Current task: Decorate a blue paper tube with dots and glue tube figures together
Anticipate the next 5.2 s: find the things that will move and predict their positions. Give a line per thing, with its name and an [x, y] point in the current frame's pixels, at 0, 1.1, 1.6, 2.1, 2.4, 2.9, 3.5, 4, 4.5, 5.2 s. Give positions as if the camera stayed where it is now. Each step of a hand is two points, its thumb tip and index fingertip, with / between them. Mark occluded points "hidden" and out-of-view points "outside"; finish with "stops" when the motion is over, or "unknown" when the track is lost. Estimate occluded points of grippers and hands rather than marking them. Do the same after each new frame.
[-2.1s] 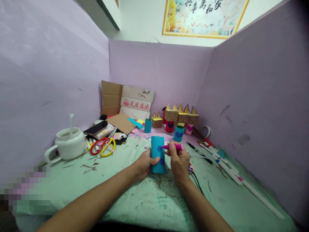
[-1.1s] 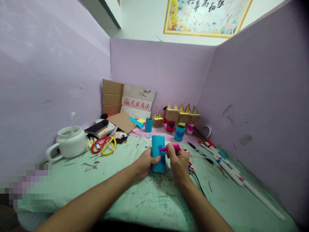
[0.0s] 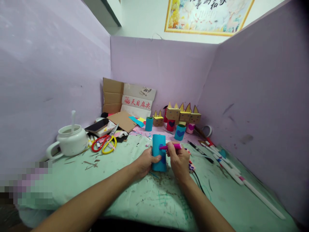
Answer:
pink marker: [171, 147] [171, 147] [176, 146] [173, 146] [172, 147] [175, 145] [173, 146] [178, 141] [178, 141] [178, 145]
left hand: [166, 157]/[164, 149] [166, 157]/[164, 150] [166, 157]/[163, 150] [165, 156]/[165, 150] [165, 156]/[164, 149] [165, 156]/[164, 150] [165, 157]/[164, 150] [162, 155]/[159, 144] [165, 154]/[162, 144] [157, 143]/[160, 146]
right hand: [169, 143]/[165, 149] [169, 143]/[166, 149] [174, 141]/[170, 148] [171, 142]/[168, 148] [170, 142]/[167, 150] [174, 141]/[169, 147] [171, 141]/[168, 148] [178, 137]/[175, 137] [178, 137]/[174, 137] [179, 141]/[173, 141]

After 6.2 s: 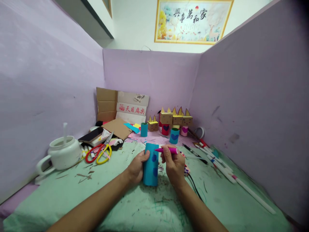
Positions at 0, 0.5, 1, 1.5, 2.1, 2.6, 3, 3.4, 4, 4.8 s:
right hand: [164, 147]/[161, 150] [165, 146]/[161, 150] [169, 144]/[164, 148] [169, 144]/[165, 147] [165, 145]/[163, 146] [164, 145]/[161, 146] [163, 146]/[161, 149] [165, 147]/[162, 149] [172, 143]/[167, 146] [165, 145]/[161, 147]

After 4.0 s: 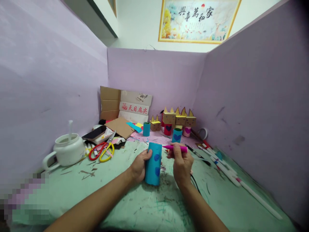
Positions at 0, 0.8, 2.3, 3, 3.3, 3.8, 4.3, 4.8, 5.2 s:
pink marker: [175, 148] [170, 149] stops
right hand: [175, 143]/[170, 146] [168, 145]/[164, 147] [166, 147]/[163, 147] [166, 146]/[163, 146] [167, 146]/[163, 148] [167, 145]/[164, 145] [165, 146]/[162, 146] stops

